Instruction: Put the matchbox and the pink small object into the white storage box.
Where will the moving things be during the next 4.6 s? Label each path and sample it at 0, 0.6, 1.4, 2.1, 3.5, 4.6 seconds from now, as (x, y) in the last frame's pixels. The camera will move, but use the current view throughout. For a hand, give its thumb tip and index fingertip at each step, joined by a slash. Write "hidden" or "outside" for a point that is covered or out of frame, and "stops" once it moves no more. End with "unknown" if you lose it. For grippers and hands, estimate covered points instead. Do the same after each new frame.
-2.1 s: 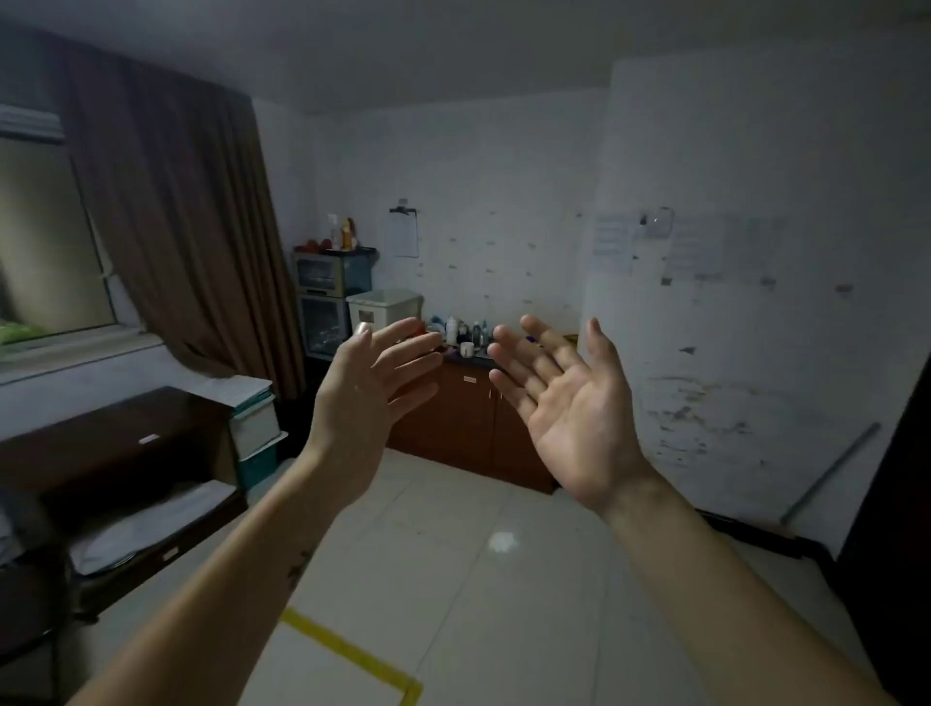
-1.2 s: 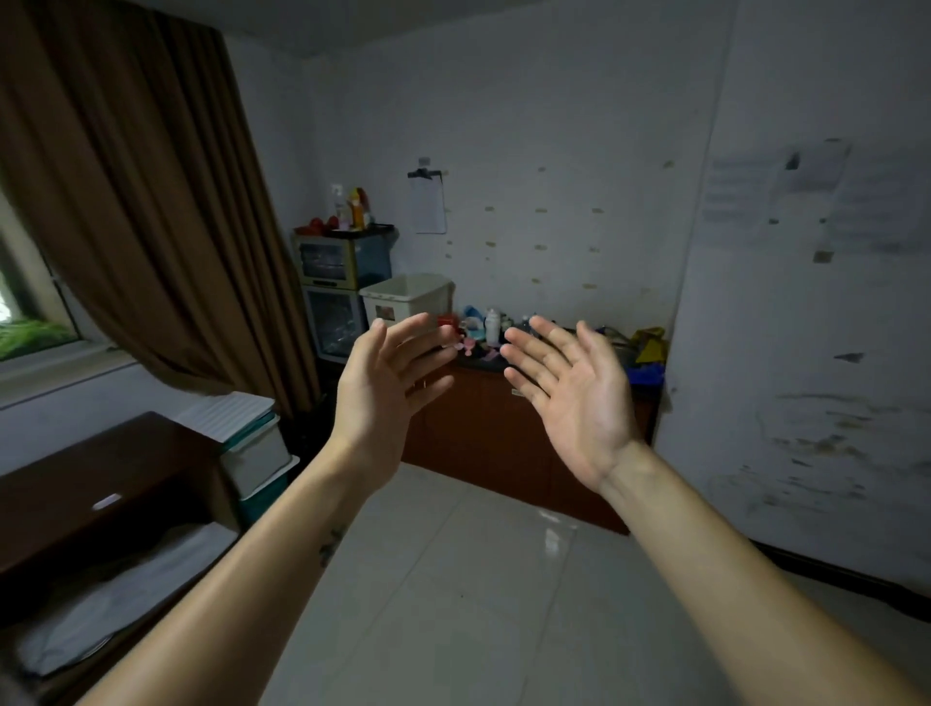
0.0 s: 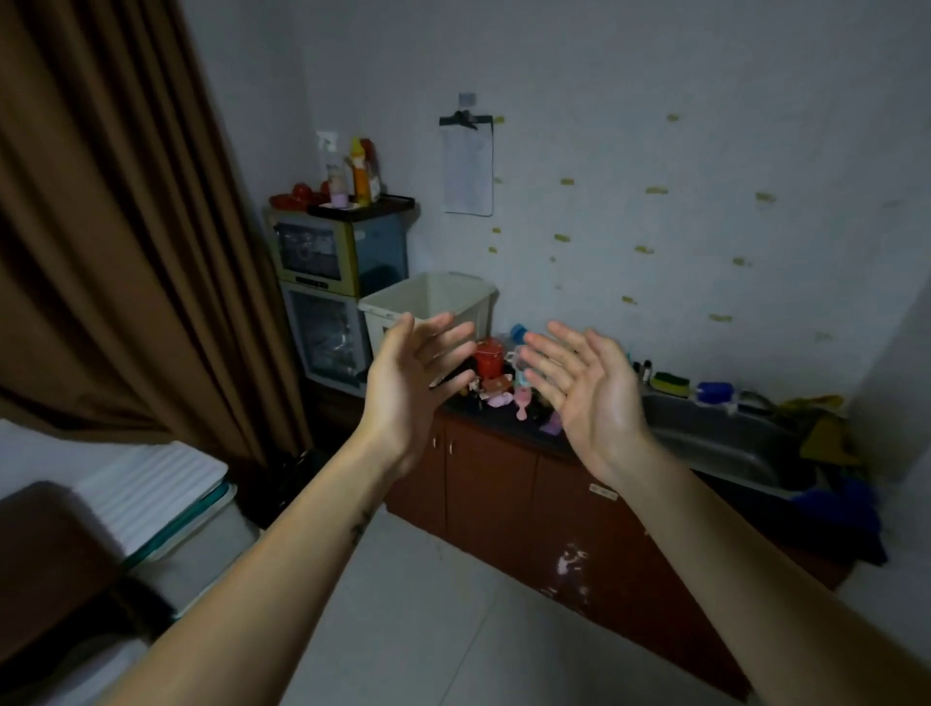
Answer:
red matchbox: (496, 386) (496, 386) (496, 386) (497, 383) (475, 392) (459, 391)
left hand: (413, 318)/(458, 320) (449, 276)/(470, 284) (469, 315)/(481, 320) (494, 359)/(495, 358) (477, 365)/(477, 368) (460, 368)/(467, 362)
right hand: (584, 331)/(544, 327) (528, 287)/(510, 286) (501, 329)/(499, 330) (499, 365)/(505, 365) (491, 391)/(509, 379) (476, 379)/(480, 388)

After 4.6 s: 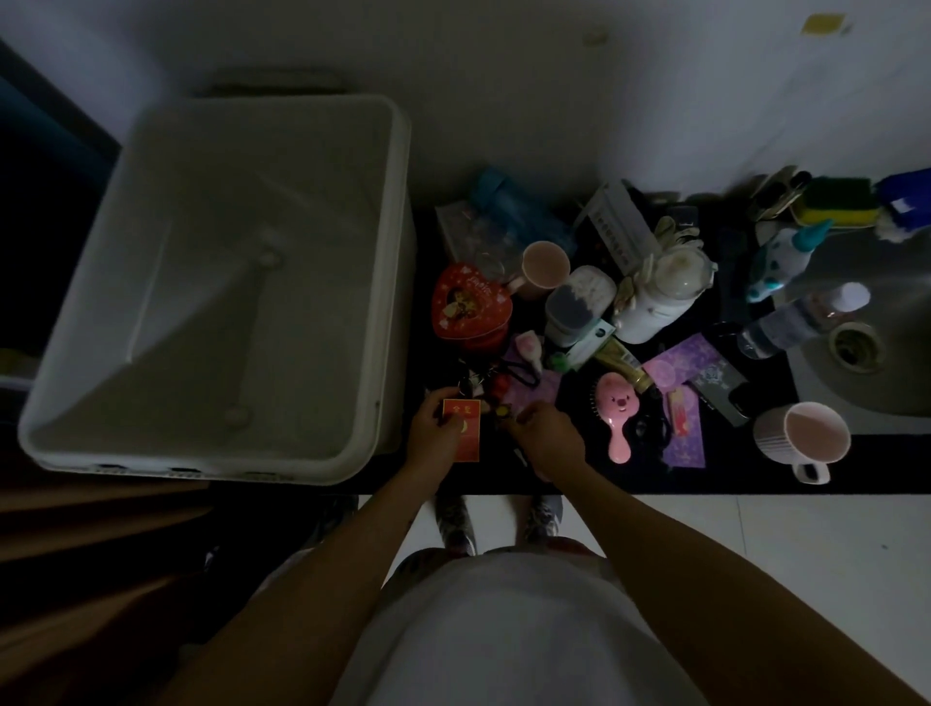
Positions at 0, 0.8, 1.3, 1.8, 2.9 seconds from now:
red matchbox: (463, 429) (500, 357) (444, 225) (290, 208) (329, 249)
small pink packet: hidden (578, 385) (538, 263) (335, 218) (350, 278)
small dark trinket: hidden (551, 340) (502, 226) (281, 161) (341, 242)
left hand: (458, 420)/(462, 392) (495, 344)/(496, 317) (437, 209)/(434, 164) (259, 189)/(252, 160) (304, 250)/(299, 256)
right hand: (501, 417)/(523, 438) (563, 335)/(567, 348) (531, 201)/(532, 217) (300, 140)/(314, 161) (362, 235)/(342, 253)

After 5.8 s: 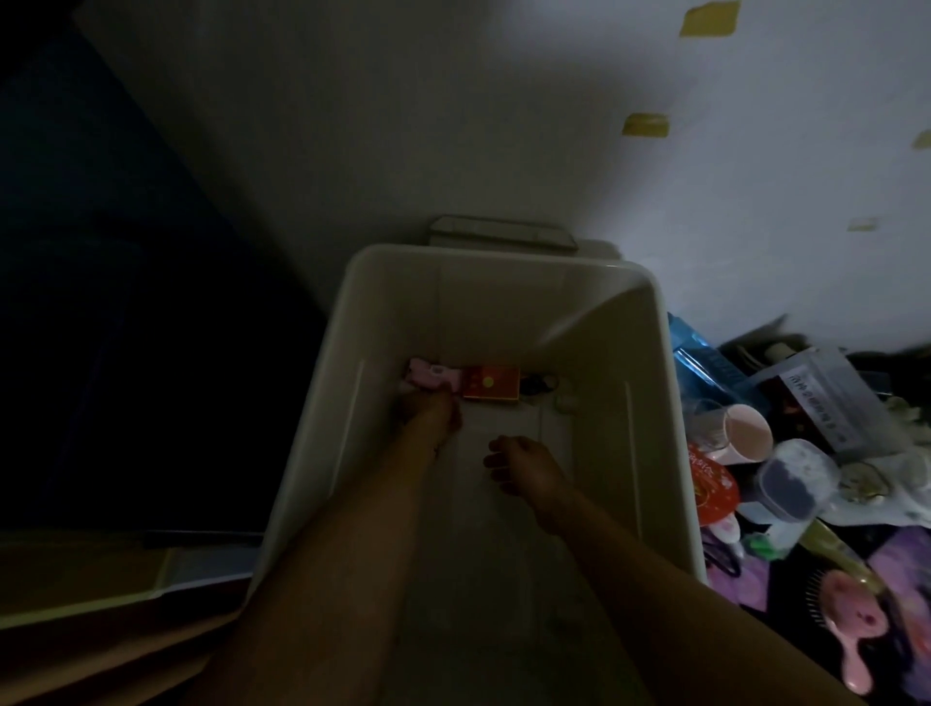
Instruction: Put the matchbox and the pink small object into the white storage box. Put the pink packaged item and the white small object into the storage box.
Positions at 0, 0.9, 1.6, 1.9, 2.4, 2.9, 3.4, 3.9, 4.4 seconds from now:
pink-purple packaged item: (742, 579) (742, 579) (742, 579) (742, 579) (742, 579) (742, 579) (742, 579) (728, 606) (744, 583)
left hand: (448, 386)/(434, 396) (488, 386)/(496, 396) (842, 382)/(875, 393) (873, 453)/(895, 458) (765, 561)/(766, 550) (743, 600)/(756, 594) (744, 610)/(739, 595) (743, 609)/(739, 600) (742, 606)/(745, 590)
right hand: (500, 441)/(489, 447) (545, 392)/(523, 397) (905, 379)/(866, 366) (909, 452)/(885, 444) (812, 546)/(783, 537) (799, 606)/(783, 599) (786, 612)/(764, 593) (731, 595)/(719, 582) (764, 603)/(758, 597)

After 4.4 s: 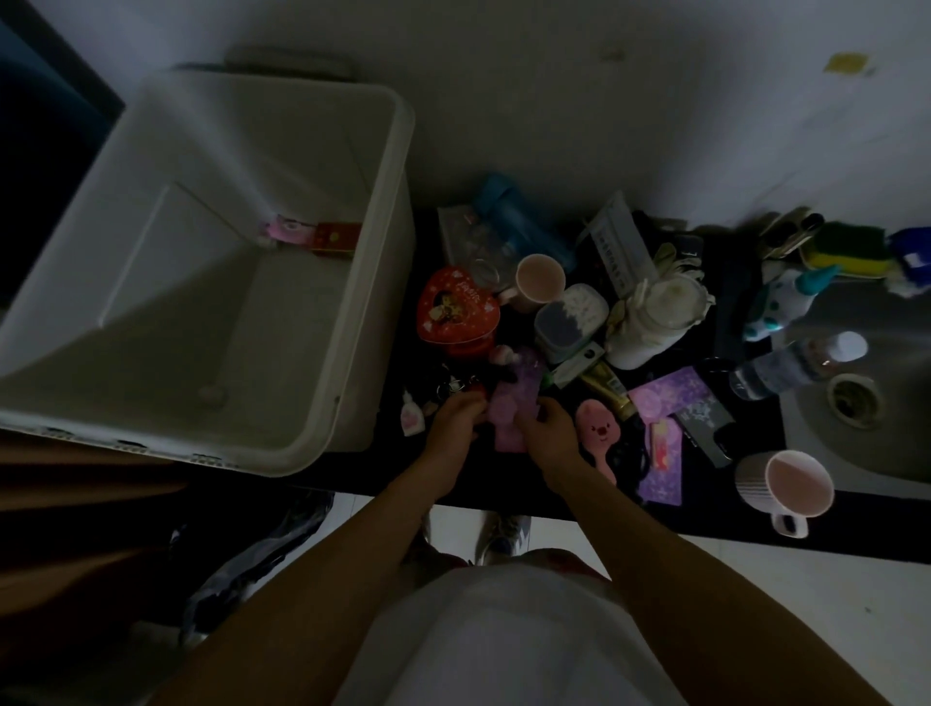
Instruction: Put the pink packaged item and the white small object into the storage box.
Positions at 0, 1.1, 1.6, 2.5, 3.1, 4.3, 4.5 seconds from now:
pink-purple packaged item: (514, 403) (501, 389) (522, 405) (512, 422) (505, 428) (447, 417) (442, 421)
left hand: (484, 406)/(491, 395) (503, 395)/(503, 388) (524, 415)/(535, 394) (534, 426)/(544, 392) (520, 426)/(535, 386) (439, 382)/(468, 396) (438, 392)/(462, 404)
right hand: (516, 413)/(521, 412) (520, 408)/(521, 403) (542, 387)/(544, 388) (509, 413)/(518, 351) (502, 486)/(508, 362) (522, 419)/(523, 380) (518, 409)/(518, 389)

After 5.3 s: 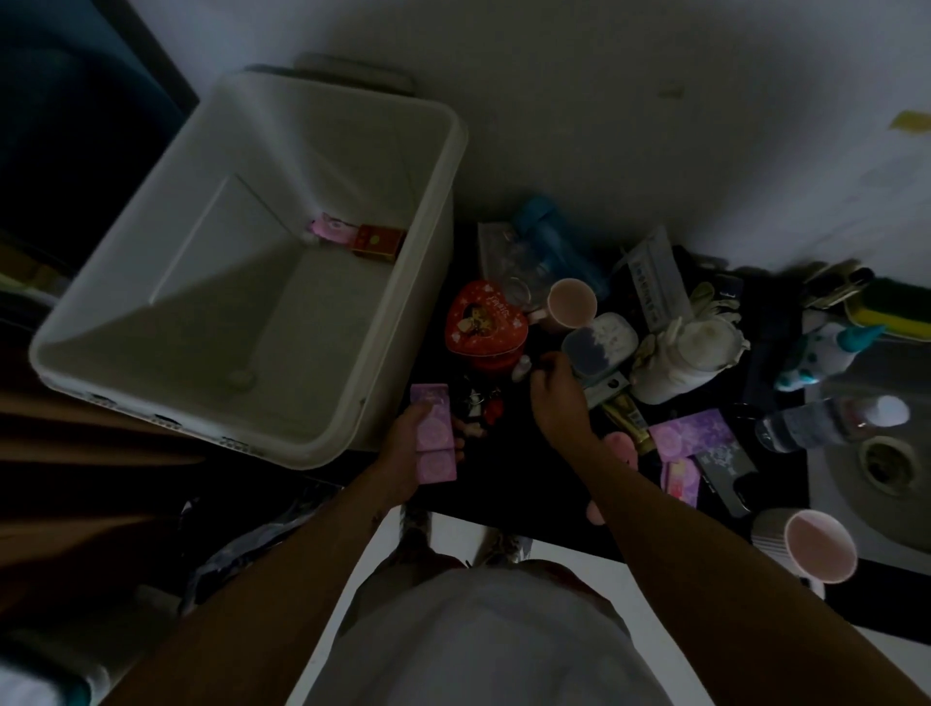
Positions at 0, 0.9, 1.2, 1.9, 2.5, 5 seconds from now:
pink-purple packaged item: (432, 432) (415, 458) (400, 479) (381, 502) (423, 470) hidden
small white bottle with pink label: (521, 367) (513, 429) (471, 454) (440, 460) (508, 449) (353, 288)
small white glue bottle: (430, 423) (430, 423) (430, 423) (421, 424) (478, 412) (361, 265)
left hand: (432, 407)/(450, 418) (419, 430)/(440, 450) (406, 451)/(426, 466) (393, 470)/(408, 481) (437, 435)/(454, 453) unknown
right hand: (535, 367)/(537, 369) (508, 400)/(517, 402) (452, 426)/(451, 417) (421, 425)/(437, 437) (468, 409)/(487, 413) (346, 250)/(358, 248)

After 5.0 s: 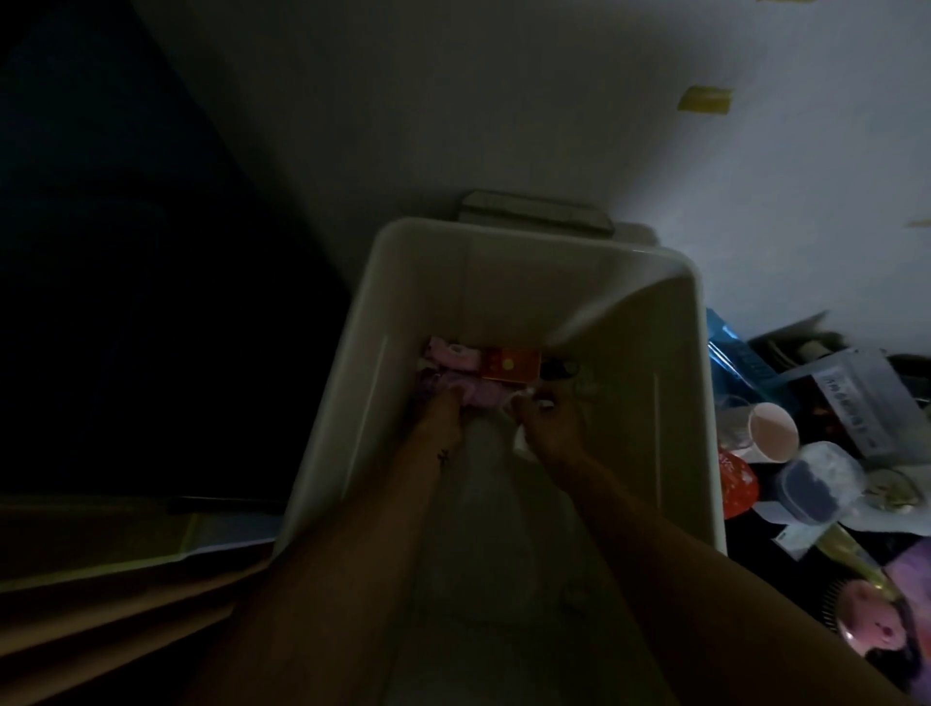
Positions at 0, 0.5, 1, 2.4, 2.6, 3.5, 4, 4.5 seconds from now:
small white bottle with pink label: (524, 443) (526, 450) (507, 424) hidden hidden (447, 379) stops
small white glue bottle: (514, 405) (520, 416) (487, 386) (454, 346) stops
right hand: (511, 397)/(522, 393) (516, 407)/(527, 403) (496, 381)/(498, 379) unknown

